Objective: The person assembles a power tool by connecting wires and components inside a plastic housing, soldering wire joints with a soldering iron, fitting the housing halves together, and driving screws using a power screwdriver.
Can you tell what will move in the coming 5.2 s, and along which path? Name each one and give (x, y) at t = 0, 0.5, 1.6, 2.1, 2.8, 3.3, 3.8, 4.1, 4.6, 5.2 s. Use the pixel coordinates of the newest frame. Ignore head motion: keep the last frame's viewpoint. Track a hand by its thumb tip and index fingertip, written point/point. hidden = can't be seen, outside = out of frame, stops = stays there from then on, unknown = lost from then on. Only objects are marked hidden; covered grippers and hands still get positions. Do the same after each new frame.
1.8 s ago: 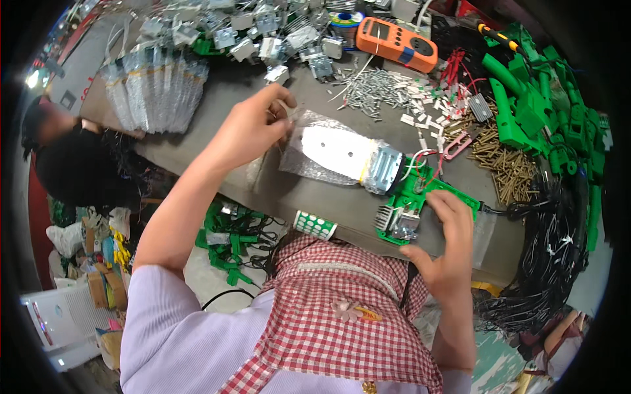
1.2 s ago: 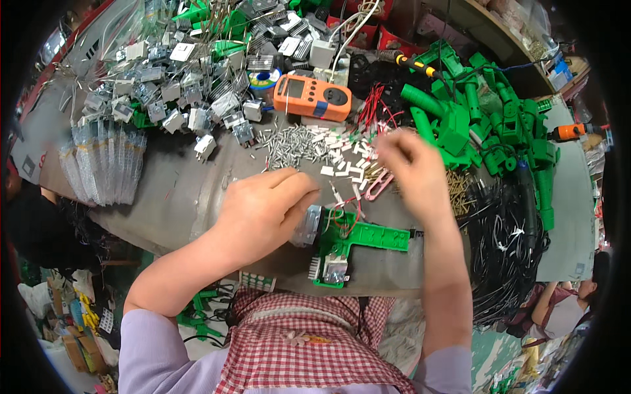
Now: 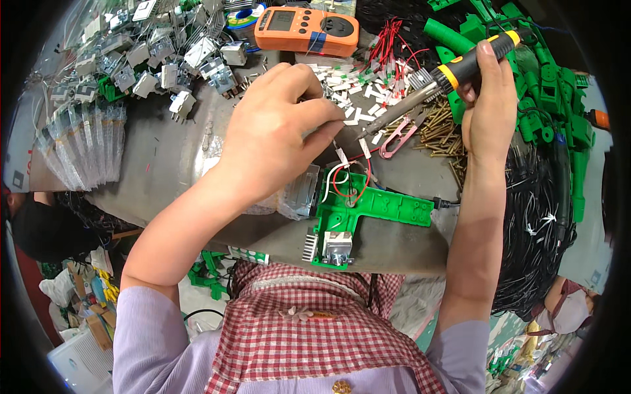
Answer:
yellow and black soldering iron: (456, 73) (452, 70) (447, 65) (427, 57) (459, 70) (443, 75) (446, 74) (453, 78) (447, 79) (441, 74)
thin solder wire: (347, 125) (347, 125) (335, 117) (319, 131) (338, 152) (344, 156) (344, 152) (333, 150) (344, 151) (343, 152)
left hand: (327, 124)/(332, 114) (326, 127)/(334, 116) (299, 119)/(318, 112) (293, 130)/(303, 121) (311, 150)/(324, 140) (320, 152)/(336, 144) (321, 150)/(333, 143) (309, 152)/(319, 141) (320, 149)/(330, 142) (322, 150)/(334, 142)
right hand: (487, 48)/(477, 58) (475, 39)/(466, 50) (469, 36)/(460, 47) (454, 27)/(443, 44) (480, 44)/(468, 51) (464, 43)/(456, 59) (467, 41)/(454, 55) (476, 50)/(465, 66) (468, 53)/(456, 63) (464, 47)/(451, 58)

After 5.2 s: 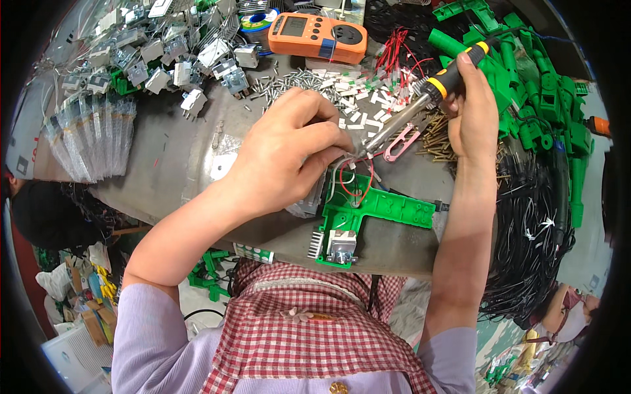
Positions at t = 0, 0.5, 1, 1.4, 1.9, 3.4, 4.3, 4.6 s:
yellow and black soldering iron: (444, 83) (476, 132) (455, 179) (451, 175) (448, 175) (443, 179) (447, 184) (447, 183)
thin solder wire: (351, 154) (306, 189) (330, 224) (338, 226) (279, 138) stops
white wire with sleeve: (337, 170) (337, 170) (337, 170) (337, 170) (337, 170) (337, 185) (341, 191) (342, 191)
left hand: (330, 152)/(342, 144) (293, 192)/(295, 186) (309, 224)/(314, 217) (314, 225)/(325, 219) (314, 191)/(321, 161) (319, 176)/(332, 173) (330, 216)/(340, 210) (329, 216)/(339, 210)
right hand: (466, 58)/(454, 68) (502, 113)/(486, 112) (488, 161)/(472, 161) (481, 155)/(464, 155) (481, 155)/(464, 158) (478, 160)/(461, 160) (484, 166)/(467, 165) (480, 167)/(465, 168)

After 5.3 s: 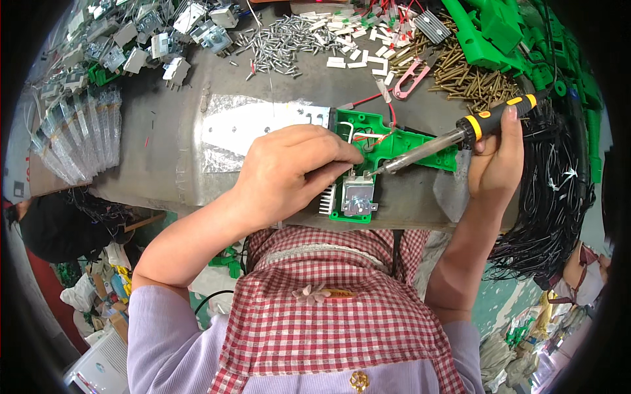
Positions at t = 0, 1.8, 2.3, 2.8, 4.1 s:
thin solder wire: (272, 87) (272, 87) (272, 87) (272, 87) (352, 171)
white wire with sleeve: (350, 135) (350, 135) (350, 139) (349, 143) (347, 161)

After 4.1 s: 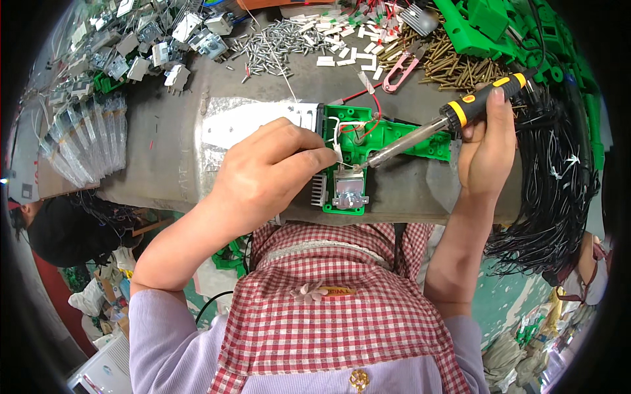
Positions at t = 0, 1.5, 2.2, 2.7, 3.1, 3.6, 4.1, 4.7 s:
thin solder wire: (343, 164) (268, 88) stops
red wire with white sleeve: (378, 104) (378, 104) (364, 93) (355, 85) (369, 128) (352, 141) (359, 141) (354, 137)
left hand: (308, 164)/(326, 155) (349, 109)/(357, 65) (346, 74)/(356, 87) (342, 79)/(360, 89) (362, 95)/(374, 100) (324, 154)/(351, 154) (348, 152)/(356, 135) (347, 149)/(346, 136)

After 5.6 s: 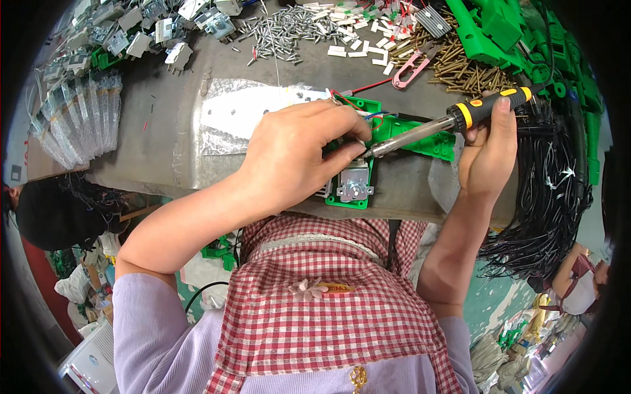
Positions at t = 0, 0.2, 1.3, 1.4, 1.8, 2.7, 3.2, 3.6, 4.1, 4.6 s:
yellow and black soldering iron: (472, 112) (473, 115) hidden hidden outside stops
red wire with white sleeve: (355, 110) (357, 108) (360, 120) (360, 121) (361, 113) (342, 107) (344, 102) (355, 110) (369, 121) (383, 132)
black power cord: (418, 117) (420, 118) (444, 127) (446, 128) (448, 125) (492, 124) (491, 132) (504, 141) (512, 137) (499, 129)

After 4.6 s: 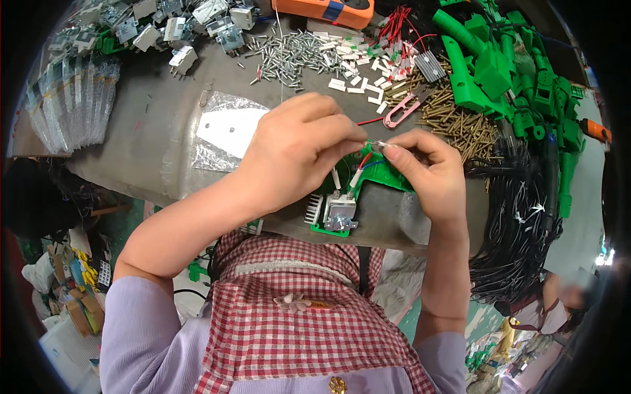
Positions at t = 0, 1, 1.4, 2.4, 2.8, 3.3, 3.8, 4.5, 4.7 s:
white wire with sleeve: (335, 175) (335, 175) (335, 175) (335, 175) (339, 181) (334, 189) (330, 197) stops
black power cord: (475, 171) (472, 171) (476, 170) (473, 172) (428, 164) stops
left hand: (351, 146)/(357, 136) (351, 155)/(357, 142) (353, 151)/(360, 139) (354, 154)/(361, 127) (326, 180)/(339, 171) (324, 187)/(334, 183) (332, 186)/(337, 179) stops
right hand: (385, 150)/(385, 146) (377, 158)/(378, 153) (384, 156)/(388, 151) (378, 153)/(379, 145) (403, 157)/(415, 123) (323, 233)/(349, 195) (320, 237)/(346, 200) stops

